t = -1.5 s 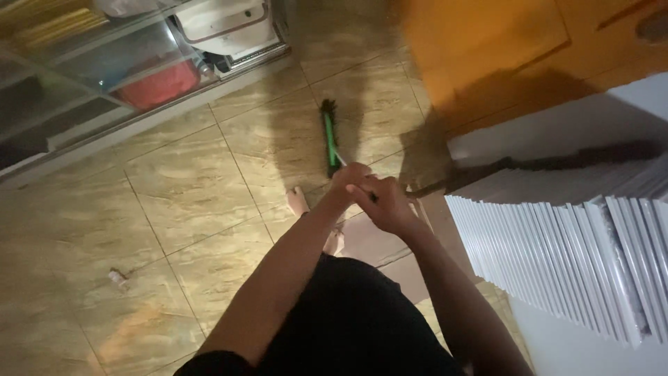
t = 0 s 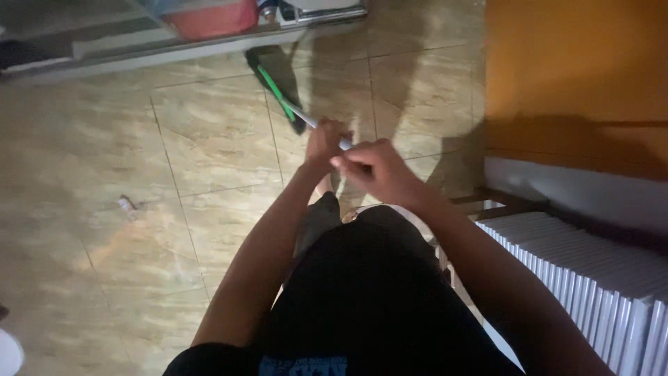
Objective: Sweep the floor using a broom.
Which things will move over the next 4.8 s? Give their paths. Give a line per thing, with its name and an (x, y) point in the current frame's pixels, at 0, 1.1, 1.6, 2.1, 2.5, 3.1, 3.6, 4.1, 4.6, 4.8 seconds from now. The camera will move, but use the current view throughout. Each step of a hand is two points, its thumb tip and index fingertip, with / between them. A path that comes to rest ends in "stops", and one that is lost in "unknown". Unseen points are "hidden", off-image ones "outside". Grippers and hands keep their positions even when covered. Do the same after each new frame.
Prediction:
green broom with black bristles and silver handle: (303, 116) (442, 141) (395, 107) (313, 92) (250, 107) (220, 156) (344, 170) (374, 140) (216, 116) (158, 118)
left hand: (351, 146)/(345, 137) (462, 171)/(461, 159) (411, 150)/(411, 127) (325, 124)/(320, 111) (274, 136)/(270, 129) (275, 158)/(272, 155) (398, 178)/(393, 168) (393, 161)/(387, 162) (265, 141)/(263, 138) (221, 148)/(216, 134)
right hand: (338, 167)/(351, 173) (462, 176)/(469, 176) (389, 145)/(398, 143) (291, 129)/(294, 123) (237, 153)/(239, 145) (281, 179)/(281, 174) (414, 210)/(426, 194) (372, 184)/(378, 179) (256, 166)/(263, 160) (195, 169)/(199, 160)

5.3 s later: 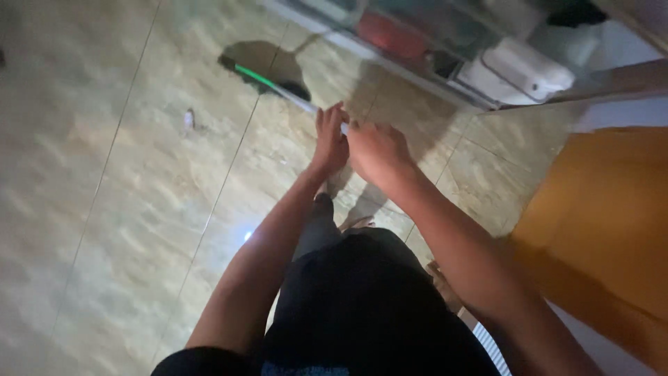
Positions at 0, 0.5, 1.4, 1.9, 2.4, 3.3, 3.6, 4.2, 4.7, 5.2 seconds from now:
green broom with black bristles and silver handle: (297, 101) (442, 144) (452, 169) (579, 250) (512, 219) (508, 210) (556, 243) (483, 183) (534, 199) (394, 121)
left hand: (354, 125)/(349, 113) (470, 185)/(481, 168) (472, 187)/(475, 176) (559, 259)/(557, 255) (497, 226)/(499, 222) (495, 219)/(488, 212) (533, 246)/(531, 241) (472, 201)/(475, 199) (520, 216)/(509, 212) (419, 146)/(416, 142)
right hand: (359, 141)/(359, 134) (512, 210)/(502, 203) (545, 252)/(537, 230) outside (616, 305)/(602, 317) (607, 295)/(596, 308) outside (558, 254)/(550, 269) (643, 270)/(611, 291) (498, 180)/(484, 203)

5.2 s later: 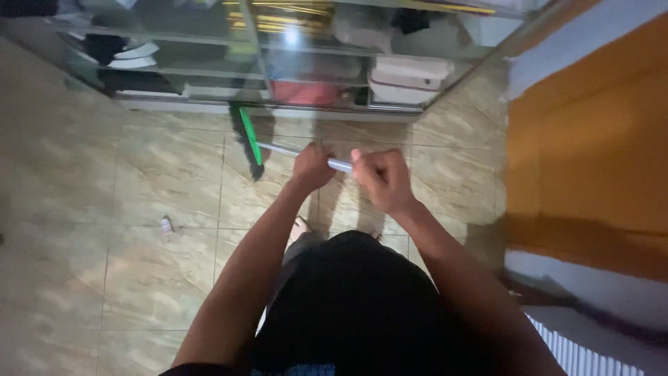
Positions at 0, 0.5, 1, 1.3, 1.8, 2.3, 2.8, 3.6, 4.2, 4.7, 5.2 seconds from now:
green broom with black bristles and silver handle: (282, 150) (303, 143) (249, 159) (317, 161) (278, 139) (257, 118) (103, 91) (127, 93) (110, 91) (30, 72) (102, 120)
left hand: (333, 163)/(331, 161) (363, 153)/(350, 147) (307, 162)/(303, 159) (372, 167)/(374, 160) (332, 145)/(326, 143) (319, 125)/(321, 118) (200, 106)/(197, 100) (212, 85)/(212, 75) (194, 98)/(187, 95) (133, 78)/(130, 88) (196, 111)/(193, 108)
right hand: (353, 158)/(362, 182) (341, 148)/(354, 180) (291, 167)/(314, 179) (374, 138)/(383, 174) (348, 135)/(360, 157) (276, 84)/(300, 114) (124, 68)/(157, 92) (124, 59)/(161, 85) (104, 90)/(144, 91) (15, 88)/(62, 85) (58, 24)/(96, 52)

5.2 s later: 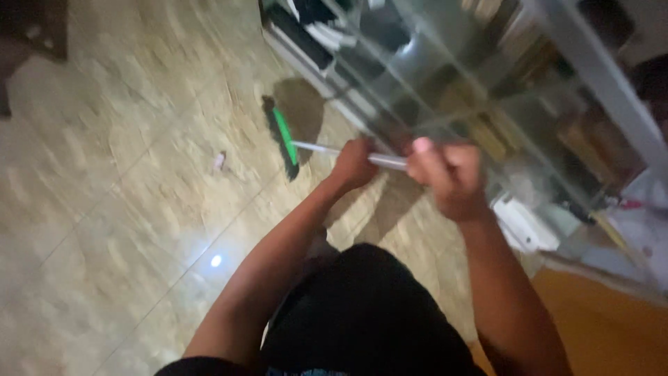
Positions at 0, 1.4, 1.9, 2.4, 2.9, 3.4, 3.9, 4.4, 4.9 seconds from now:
green broom with black bristles and silver handle: (319, 148) (405, 262) (483, 369) (436, 274) (371, 207) (323, 199) (373, 279) (439, 354) (350, 374)
left hand: (372, 163)/(369, 157) (426, 270)/(431, 255) outside/(478, 375) (448, 303)/(444, 295) (365, 214)/(367, 204) (337, 213)/(333, 206) (426, 289)/(427, 279) (465, 352)/(467, 343) (394, 331)/(386, 329)
right hand: (423, 145)/(419, 172) (498, 351)/(497, 336) outside (426, 319)/(428, 319) (356, 245)/(360, 242) (325, 244)/(329, 243) (483, 361)/(480, 350) outside outside

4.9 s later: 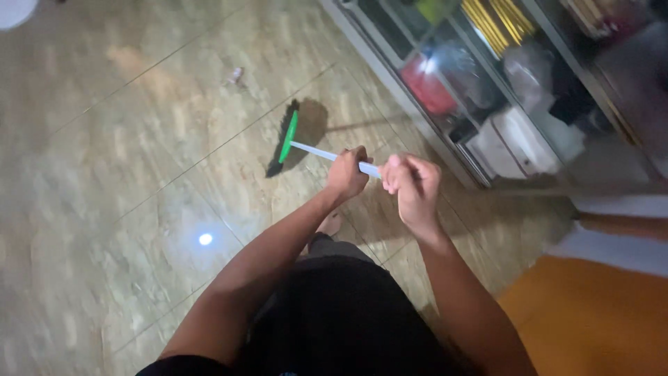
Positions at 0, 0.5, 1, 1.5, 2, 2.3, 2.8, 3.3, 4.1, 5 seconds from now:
green broom with black bristles and silver handle: (317, 153) (167, 235) (166, 220) (75, 261) (97, 130) (12, 91) (68, 141) (83, 94) (4, 75) outside
left hand: (371, 164)/(363, 164) (250, 213)/(243, 217) (231, 215)/(229, 215) (163, 228)/(159, 229) (188, 136)/(185, 134) (133, 111)/(134, 112) (155, 155)/(154, 153) (181, 116)/(179, 104) (79, 93)/(80, 94) outside
right hand: (391, 158)/(391, 184) (207, 208)/(224, 233) (141, 269)/(174, 266) (74, 256)/(105, 257) (48, 120)/(81, 124) outside (46, 135)/(65, 138) (52, 69)/(71, 92) outside/(21, 84) outside

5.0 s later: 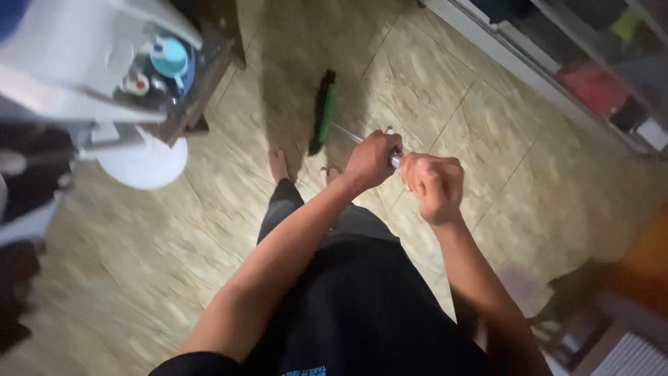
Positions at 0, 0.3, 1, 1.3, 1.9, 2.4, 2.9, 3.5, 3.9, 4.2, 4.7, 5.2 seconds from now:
green broom with black bristles and silver handle: (349, 134) (298, 113) (415, 200) (488, 274) (474, 228) (399, 177) (406, 196) (348, 158) (386, 197) (399, 256) (369, 220) (363, 311)
left hand: (396, 160)/(397, 154) (335, 155)/(340, 147) (435, 231)/(434, 219) (493, 305)/(495, 304) (453, 257)/(450, 247) (375, 211)/(373, 205) (390, 261)/(382, 242) (331, 209)/(329, 197) (373, 247)/(367, 229) (379, 284)/(380, 280) (354, 249)/(353, 239) (331, 323)/(336, 321)
right hand: (419, 166)/(422, 193) (353, 156)/(354, 182) (490, 279)/(474, 279) outside (452, 247)/(452, 261) (401, 218)/(394, 234) (415, 271)/(391, 287) (339, 191)/(331, 212) (387, 239)/(371, 258) (392, 281)/(376, 294) (366, 256)/(355, 265) (354, 334)/(334, 330)

